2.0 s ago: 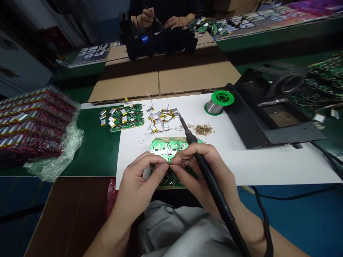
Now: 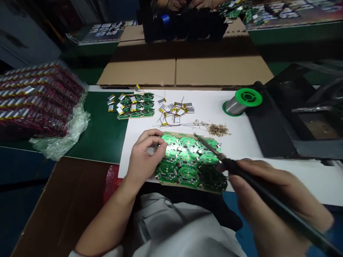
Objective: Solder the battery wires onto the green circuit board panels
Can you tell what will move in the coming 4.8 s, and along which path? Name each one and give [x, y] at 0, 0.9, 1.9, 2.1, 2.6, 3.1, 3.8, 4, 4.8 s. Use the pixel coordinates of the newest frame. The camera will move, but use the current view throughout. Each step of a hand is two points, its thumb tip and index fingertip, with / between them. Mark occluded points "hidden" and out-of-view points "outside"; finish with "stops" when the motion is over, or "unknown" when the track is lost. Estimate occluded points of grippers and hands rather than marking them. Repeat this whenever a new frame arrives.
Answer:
black soldering iron: [260, 188] [218, 185] [219, 188] [221, 186] [220, 183] [219, 182] [226, 178] [235, 190] [226, 188]
small silver battery with wires: [153, 149] [154, 146] stops
left hand: [163, 142]/[165, 146] [162, 140]/[165, 144] [161, 140]/[165, 144] [161, 140]/[165, 145] [161, 140]/[165, 144] [161, 140]/[165, 144] [160, 139]/[165, 144] [160, 140]/[165, 144] [162, 128]/[160, 133]
right hand: [224, 174]/[229, 164] [193, 170]/[191, 160] [195, 170]/[193, 162] [196, 169]/[196, 160] [195, 168]/[194, 157] [193, 167]/[191, 155] [198, 167]/[197, 156] [206, 171]/[202, 161] [199, 185]/[203, 172]

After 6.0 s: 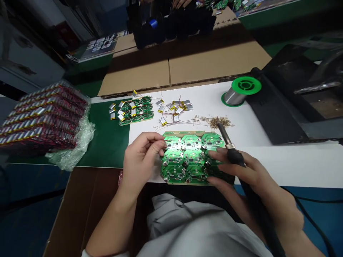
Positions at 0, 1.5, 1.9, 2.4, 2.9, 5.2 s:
black soldering iron: [248, 184] [285, 170] [292, 165] [287, 167] [245, 196] [230, 197]
small silver battery with wires: [156, 150] [153, 159] [160, 157] [159, 157] [159, 160] [162, 161]
left hand: [162, 141]/[163, 141] [161, 153]/[164, 160] [166, 152]/[169, 159] [167, 152]/[170, 158] [167, 157]/[169, 161] [164, 155]/[168, 164]
right hand: [211, 174]/[215, 166] [243, 150]/[254, 123] [244, 141]/[240, 136] [244, 143]/[243, 135] [217, 182]/[215, 174] [210, 187]/[200, 173]

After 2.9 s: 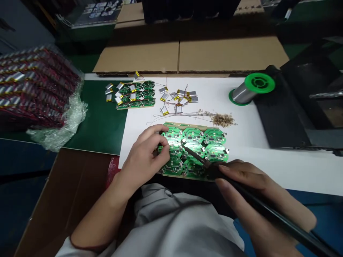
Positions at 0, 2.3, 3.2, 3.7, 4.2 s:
black soldering iron: [248, 195] [230, 195] [227, 184] [226, 179] [234, 181]
left hand: [165, 148]/[168, 152] [163, 145]/[166, 155] [162, 144]/[168, 156] [162, 145]/[165, 153] [161, 103]/[169, 106]
right hand: [217, 177]/[218, 170] [208, 182]/[200, 168] unknown

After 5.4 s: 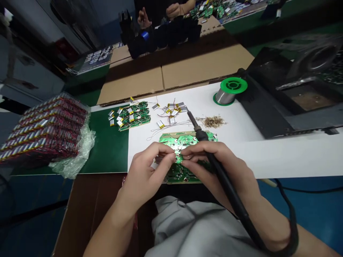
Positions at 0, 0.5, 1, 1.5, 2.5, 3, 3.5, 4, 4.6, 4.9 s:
black soldering iron: [222, 177] [220, 180] [229, 174] [267, 165] [276, 175] [236, 207] [231, 212] [231, 223] [232, 216] [232, 216]
small silver battery with wires: [158, 160] [159, 172] [161, 172] [146, 160] [155, 163] [158, 174] [159, 176] [162, 177] [164, 181] hidden
left hand: [171, 154]/[174, 157] [172, 166]/[178, 172] [177, 167]/[179, 172] [159, 154]/[160, 159] [163, 157]/[166, 162] [163, 170]/[167, 176] [164, 171]/[168, 179] [164, 172]/[168, 178] [163, 172]/[170, 179] [164, 172]/[170, 181]
right hand: [187, 160]/[190, 153] [183, 166]/[187, 160] [184, 166]/[194, 156] [221, 144]/[223, 123] [236, 159]/[239, 147] [213, 195]/[204, 191] [210, 198]/[196, 193] [207, 200]/[200, 206] [209, 196]/[199, 197] [207, 196]/[200, 195]

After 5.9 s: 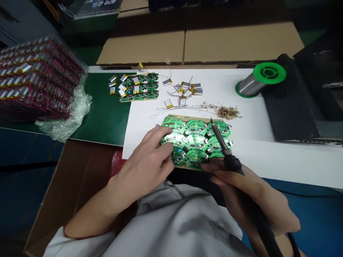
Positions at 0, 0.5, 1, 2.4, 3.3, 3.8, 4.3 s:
black soldering iron: [249, 200] [216, 181] [211, 173] [278, 154] [306, 150] [289, 147] [302, 165]
small silver battery with wires: [169, 104] [169, 104] [169, 104] [180, 133] [169, 124] [170, 126] [174, 129]
left hand: [166, 151]/[170, 162] [165, 152]/[170, 161] [163, 151]/[169, 158] [201, 132]/[202, 136] [188, 118]/[191, 124] [187, 120]/[189, 124] [188, 123]/[191, 128]
right hand: [210, 174]/[206, 171] [196, 160]/[187, 155] [203, 158]/[187, 154] [215, 127]/[237, 117] [260, 121]/[266, 103] [247, 120]/[247, 115] [254, 139]/[265, 131]

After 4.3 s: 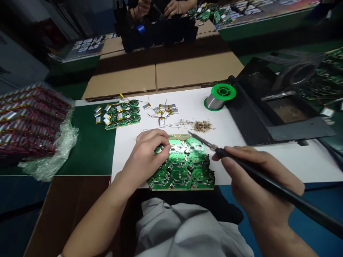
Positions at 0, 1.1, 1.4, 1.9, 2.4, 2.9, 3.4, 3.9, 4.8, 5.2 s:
black soldering iron: [257, 176] [227, 191] [232, 187] [227, 187] [225, 185] [246, 186] [226, 183] [226, 186] [240, 180] [243, 182]
small silver battery with wires: hidden hidden hidden hidden hidden [165, 114] [165, 114] [165, 113] [191, 155] [193, 162]
left hand: [167, 145]/[170, 150] [165, 145]/[169, 151] [165, 145]/[170, 150] [163, 145]/[167, 152] [164, 144]/[167, 151] [163, 145]/[166, 152] [161, 145]/[166, 152] [164, 118]/[161, 119] [188, 154]/[184, 157] [192, 151]/[189, 155]
right hand: [220, 155]/[225, 148] [199, 176]/[195, 165] [202, 172]/[200, 161] [201, 170]/[198, 160] [199, 170]/[195, 160] [213, 165]/[217, 154] [207, 167]/[198, 161] [206, 169]/[200, 159] [198, 155]/[208, 150] [199, 158]/[212, 150]

